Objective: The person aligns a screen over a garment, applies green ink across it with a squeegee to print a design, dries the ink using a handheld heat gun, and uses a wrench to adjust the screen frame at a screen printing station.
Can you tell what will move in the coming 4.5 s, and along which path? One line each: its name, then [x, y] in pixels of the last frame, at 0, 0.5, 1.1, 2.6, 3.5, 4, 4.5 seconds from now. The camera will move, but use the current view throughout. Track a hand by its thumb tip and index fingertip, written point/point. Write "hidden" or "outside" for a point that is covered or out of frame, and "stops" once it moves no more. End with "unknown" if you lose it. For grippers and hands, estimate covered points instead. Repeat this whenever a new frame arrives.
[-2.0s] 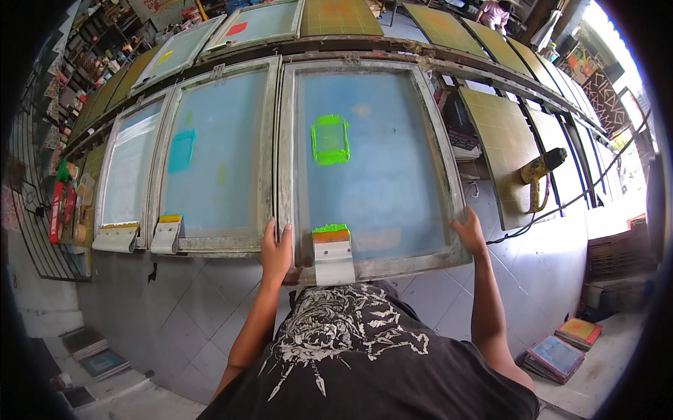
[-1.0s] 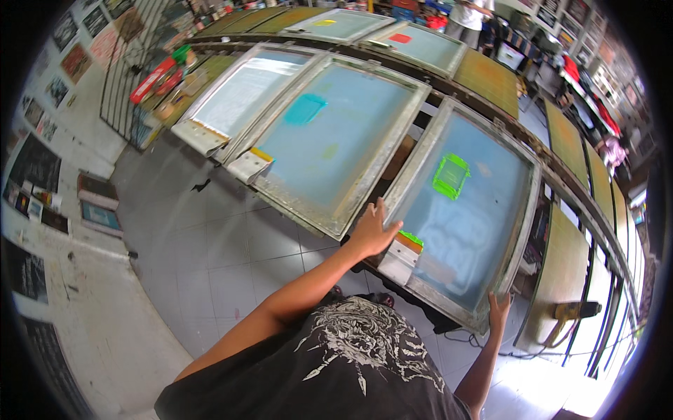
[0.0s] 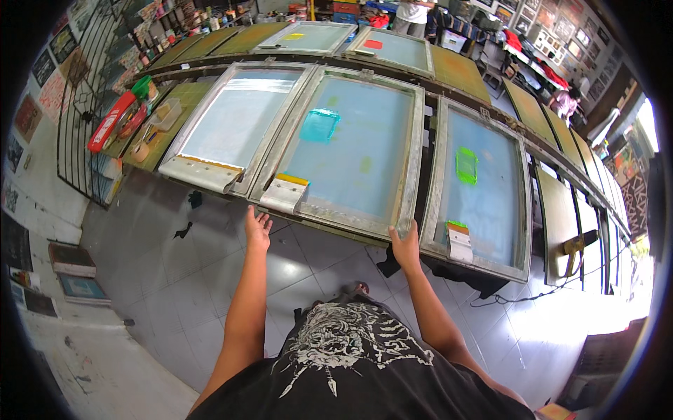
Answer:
screen frame with teal ink: [345, 147] [347, 149] [349, 145] [444, 415] [562, 388] [592, 322] [597, 270]
small squeegee with yellow blade: [284, 192] [284, 193] [283, 187] outside [531, 401] [574, 353] [589, 303]
left hand: [249, 206]/[254, 206] [245, 200]/[250, 201] [240, 198]/[246, 197] [351, 372]/[346, 371] [530, 364]/[521, 371] [565, 328]/[557, 334] [577, 286]/[569, 290]
right hand: [391, 229]/[414, 221] [408, 213]/[408, 223] [414, 203]/[409, 216] outside outside [584, 372]/[578, 373] [605, 305]/[599, 308]

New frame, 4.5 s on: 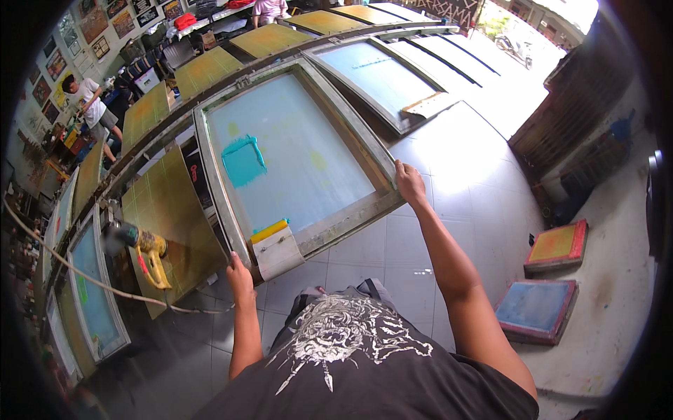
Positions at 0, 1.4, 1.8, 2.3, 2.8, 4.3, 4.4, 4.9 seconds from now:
screen frame with green ink: [93, 283] [93, 283] [93, 283] [93, 283] [93, 283] [99, 294] [98, 295] [92, 326]
screen frame with teal ink: [289, 160] [297, 124] [285, 120] [285, 120] [285, 120] [285, 120] [285, 120] hidden
small squeegee with orange blade and green ink: [98, 347] [98, 347] [98, 347] [98, 347] [98, 347] [108, 344] [107, 344] [111, 375]
small squeegee with yellow blade: [277, 249] [292, 188] [295, 181] [295, 181] [295, 181] hidden hidden hidden
left hand: [230, 252]/[242, 257] [245, 203]/[239, 218] [250, 209]/[243, 210] [305, 362]/[301, 359] outside/[260, 418] [95, 341]/[103, 347] [93, 341]/[102, 347] [98, 371]/[106, 377]
right hand: [398, 162]/[398, 172] [365, 134]/[374, 123] [381, 147]/[382, 126] [307, 299]/[295, 296] [190, 369]/[188, 363] [134, 300]/[142, 302] [133, 302]/[142, 303] [131, 341]/[141, 342]

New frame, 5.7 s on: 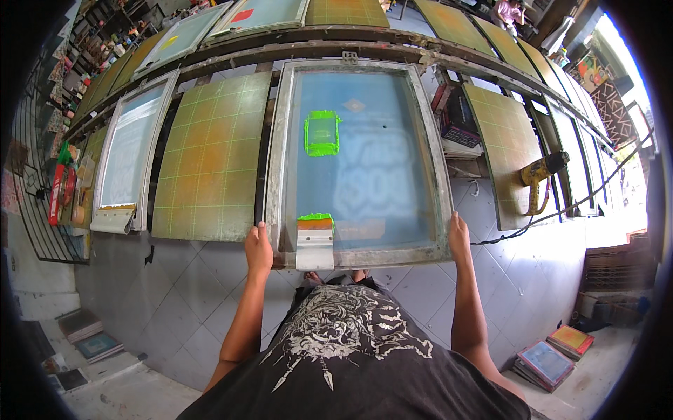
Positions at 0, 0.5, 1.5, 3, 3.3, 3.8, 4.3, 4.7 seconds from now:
screen frame with green ink: [357, 160] [361, 157] [353, 156] [342, 164] [342, 160] [341, 152] stops
small squeegee with orange blade and green ink: [314, 243] [319, 244] [319, 244] [330, 215] [337, 124] [331, 108] [332, 156] [329, 127]
left hand: [261, 222]/[264, 239] [265, 223]/[267, 241] [275, 233]/[271, 233] [286, 231]/[277, 225] [285, 232]/[275, 227] [281, 237]/[276, 231] stops
right hand: [456, 213]/[448, 218] [460, 215]/[450, 221] [400, 250]/[411, 229] [327, 232]/[332, 214] [335, 134]/[336, 116] [334, 111]/[331, 98] [336, 162]/[333, 155] [333, 133]/[330, 121]

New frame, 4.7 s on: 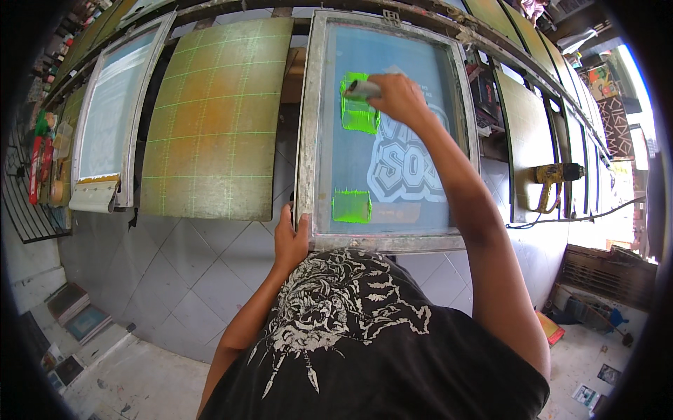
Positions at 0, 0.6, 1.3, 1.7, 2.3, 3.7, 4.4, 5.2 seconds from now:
small squeegee with orange blade and green ink: [361, 90] [359, 103] [358, 89] [358, 122] [360, 81] [360, 77] [368, 120] [402, 155]
right hand: [375, 101]/[372, 86] [374, 110]/[371, 103] [373, 101]/[371, 92] [370, 131]/[366, 126] [374, 90]/[369, 82] [372, 87]/[370, 77] [379, 130]/[379, 121] [414, 169]/[410, 166]

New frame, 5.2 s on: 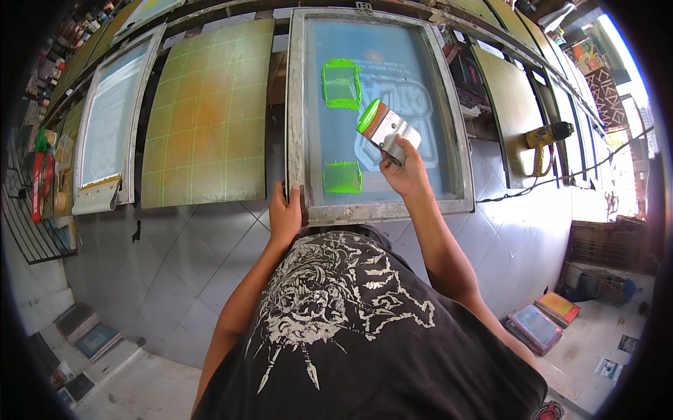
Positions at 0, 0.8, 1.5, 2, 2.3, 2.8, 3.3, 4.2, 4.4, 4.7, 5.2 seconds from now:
screen frame with green ink: [373, 110] [373, 113] [376, 110] [376, 108] [374, 108] [353, 108] [224, 102] [227, 98] [223, 97] stops
small squeegee with orange blade and green ink: [388, 130] [401, 157] [351, 180] [342, 192] [341, 193] [305, 210] [165, 194] [164, 186] [163, 187] [163, 184] [158, 185]
left hand: [295, 186]/[291, 183] [295, 182]/[291, 182] [295, 181]/[292, 182] [294, 181]/[289, 180] [293, 179]/[284, 179] [247, 194]/[248, 193] [131, 183]/[136, 184] [137, 170]/[138, 172] [137, 170]/[136, 173] [139, 164]/[140, 174] [127, 174]/[133, 171]
right hand: [398, 136]/[396, 135] [411, 176]/[408, 167] [364, 204]/[365, 182] [344, 228]/[347, 197] [460, 179]/[479, 178] [469, 175]/[460, 187] [312, 152]/[312, 166] [302, 153]/[303, 166] [303, 152]/[304, 163] [304, 147]/[307, 158] [300, 148]/[301, 159]

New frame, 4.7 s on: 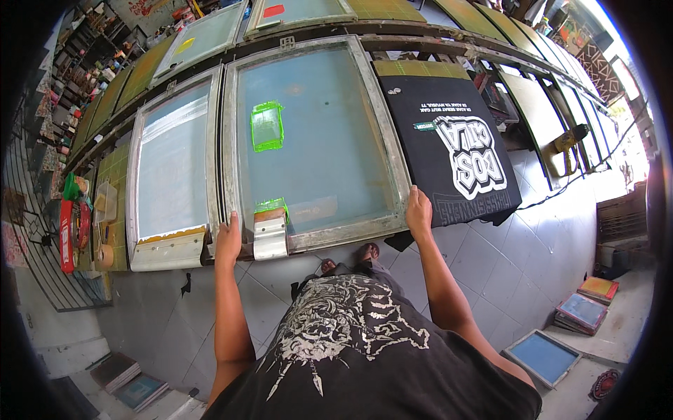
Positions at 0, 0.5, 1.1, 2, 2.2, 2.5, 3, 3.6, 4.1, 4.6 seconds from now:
yellow and black heat gun: [566, 142] [566, 142] [566, 142] [566, 142] [566, 138] [567, 141] [566, 139] [570, 138] [552, 155] [521, 165]
left hand: [234, 213]/[225, 224] [223, 224]/[221, 221] [299, 231]/[290, 207] [473, 195]/[466, 185] [477, 192]/[470, 183] [479, 187]/[473, 181] [480, 200]/[476, 189] [478, 205]/[472, 195] [512, 182]/[500, 168] [522, 176]/[518, 178]
right hand: [414, 186]/[411, 195] [411, 186]/[406, 197] [485, 176]/[490, 168] [573, 159]/[569, 162] [567, 160]/[573, 160] [567, 164]/[568, 168] [563, 159]/[567, 168] [572, 156]/[573, 154] [565, 166]/[564, 173] [531, 167]/[530, 179]

